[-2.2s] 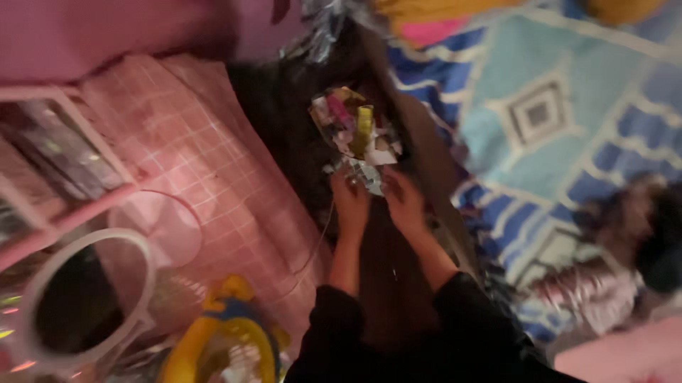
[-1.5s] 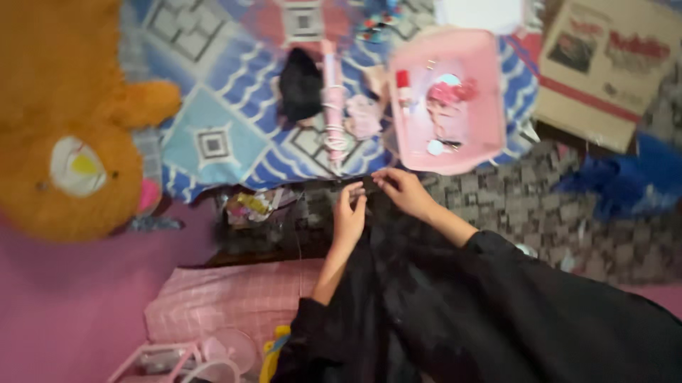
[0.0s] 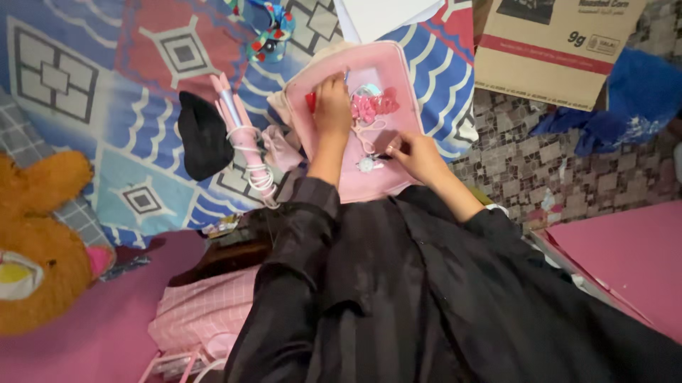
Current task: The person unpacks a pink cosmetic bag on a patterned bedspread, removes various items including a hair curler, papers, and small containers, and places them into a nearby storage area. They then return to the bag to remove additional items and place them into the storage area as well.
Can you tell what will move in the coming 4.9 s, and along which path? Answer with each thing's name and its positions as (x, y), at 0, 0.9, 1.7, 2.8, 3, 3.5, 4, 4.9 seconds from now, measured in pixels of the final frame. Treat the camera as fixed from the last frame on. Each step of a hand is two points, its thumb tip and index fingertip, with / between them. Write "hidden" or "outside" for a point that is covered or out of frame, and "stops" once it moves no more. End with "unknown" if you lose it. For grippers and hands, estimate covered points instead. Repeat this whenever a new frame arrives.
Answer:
small metal ring: (390, 151) (359, 144) outside outside outside outside outside hidden
thin blue brush: (346, 79) (361, 107) stops
left hand: (344, 87)/(342, 74) (347, 144)/(350, 134) outside outside outside outside outside outside
right hand: (390, 151)/(395, 148) (366, 151)/(363, 147) outside/(250, 382) outside outside outside outside outside/(212, 382)

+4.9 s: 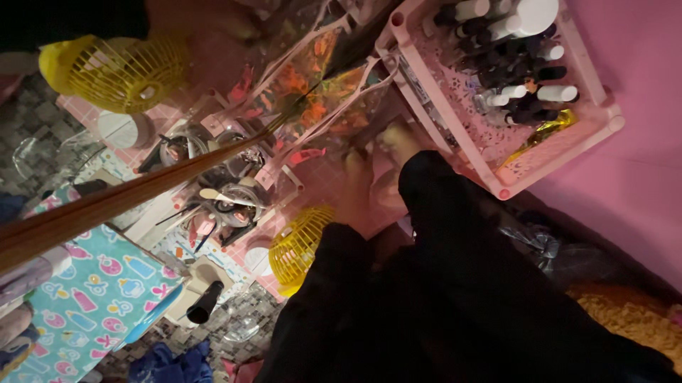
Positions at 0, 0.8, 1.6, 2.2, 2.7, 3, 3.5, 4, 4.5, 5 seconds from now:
left hand: (364, 137)/(366, 138) (360, 142)/(361, 143) (365, 162)/(362, 157) outside/(440, 380) outside outside outside outside outside outside
right hand: (381, 138)/(382, 137) (368, 136)/(371, 135) (413, 161)/(414, 142) outside outside outside outside outside outside outside

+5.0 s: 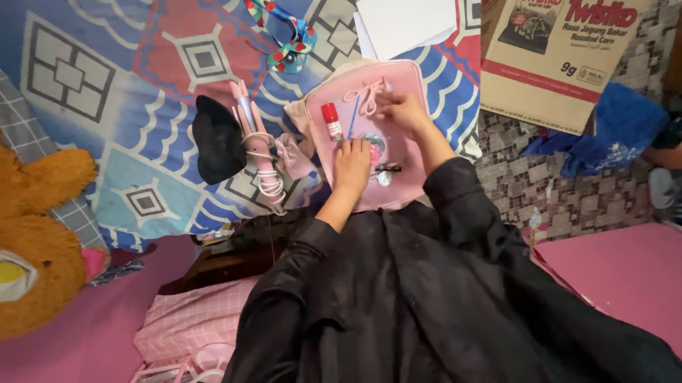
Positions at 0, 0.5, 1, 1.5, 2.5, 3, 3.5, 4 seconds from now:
translucent coral hair clip: (388, 127) (382, 131) (364, 124) (349, 113) (348, 96) (337, 99) stops
round cartoon pocket mirror: (373, 145) (371, 150) (371, 150) (364, 157) (375, 158) (381, 149) (386, 130) (387, 104)
left hand: (366, 161)/(364, 147) (375, 163)/(363, 142) (365, 136)/(351, 122) (349, 120)/(336, 102) (342, 106)/(341, 86) (368, 152)/(361, 147) (358, 156)/(351, 156) (360, 159)/(352, 159)
right hand: (382, 109)/(378, 95) (378, 139)/(387, 129) (393, 124)/(388, 121) (370, 165)/(371, 149) (377, 155)/(374, 149) (388, 147)/(388, 143) (390, 149)/(389, 141) (391, 128)/(388, 115)

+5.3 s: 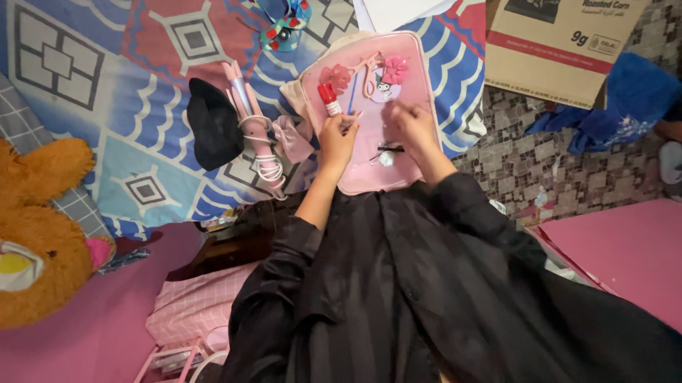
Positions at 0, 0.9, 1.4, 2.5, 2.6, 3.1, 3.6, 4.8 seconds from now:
slim black hair clip: (391, 149) (388, 129) (376, 135) (240, 307) (233, 336) outside outside outside
small silver clip: (390, 152) (398, 131) (391, 131) (253, 269) (243, 299) outside outside (130, 374)
left hand: (356, 124)/(352, 120) (374, 146)/(373, 135) (382, 127)/(384, 115) (257, 273)/(263, 264) (246, 299)/(251, 288) outside/(226, 380) outside (140, 380)/(140, 371)
right hand: (396, 112)/(394, 107) (388, 137)/(396, 129) (387, 143)/(385, 125) (261, 264)/(266, 260) (245, 300)/(249, 293) outside/(226, 380) outside (127, 372)/(126, 372)

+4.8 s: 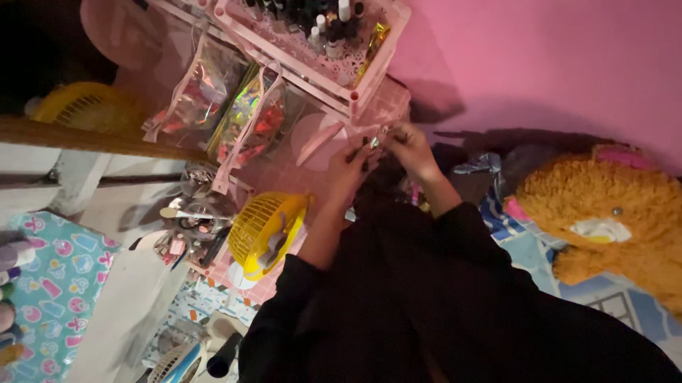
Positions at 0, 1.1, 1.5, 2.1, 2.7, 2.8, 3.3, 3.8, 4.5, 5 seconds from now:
slim black hair clip: (363, 144) (357, 93) (345, 75) (338, 58) (355, 59) (355, 59) hidden hidden hidden hidden
left hand: (367, 149)/(370, 147) (356, 104)/(354, 100) (350, 85)/(348, 77) (345, 64)/(334, 52) (367, 133)/(361, 125) (378, 166)/(374, 163) (396, 285)/(400, 279) outside outside outside
right hand: (383, 140)/(382, 131) (355, 62)/(355, 63) (358, 73)/(355, 75) (346, 52)/(342, 46) (405, 129)/(400, 123) (407, 161)/(402, 154) (408, 297)/(408, 286) outside outside outside

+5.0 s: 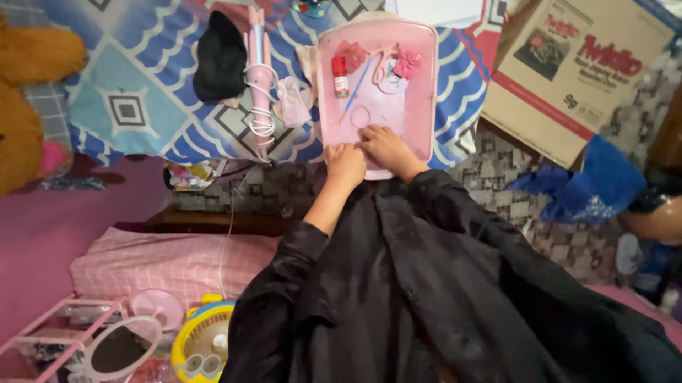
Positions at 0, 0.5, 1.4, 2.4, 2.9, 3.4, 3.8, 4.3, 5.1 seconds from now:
pink hair curler with white cord: (259, 81) (259, 84) (311, 98) (266, 76) (360, 122) (391, 160) (394, 145) (368, 120) (352, 112)
left hand: (359, 160)/(357, 157) (268, 130)/(246, 116) (304, 196)/(299, 165) (283, 195)/(282, 158) (340, 204)/(332, 171) (370, 223)/(354, 189) (377, 205)/(364, 174) (377, 172)/(371, 157) (372, 150)/(348, 133)
right hand: (365, 152)/(358, 146) (354, 142)/(348, 132) (344, 113)/(343, 76) (336, 225)/(328, 203) (390, 199)/(385, 187) (360, 193)/(355, 188) (364, 189)/(361, 179) (363, 216)/(369, 183) (373, 201)/(366, 184)

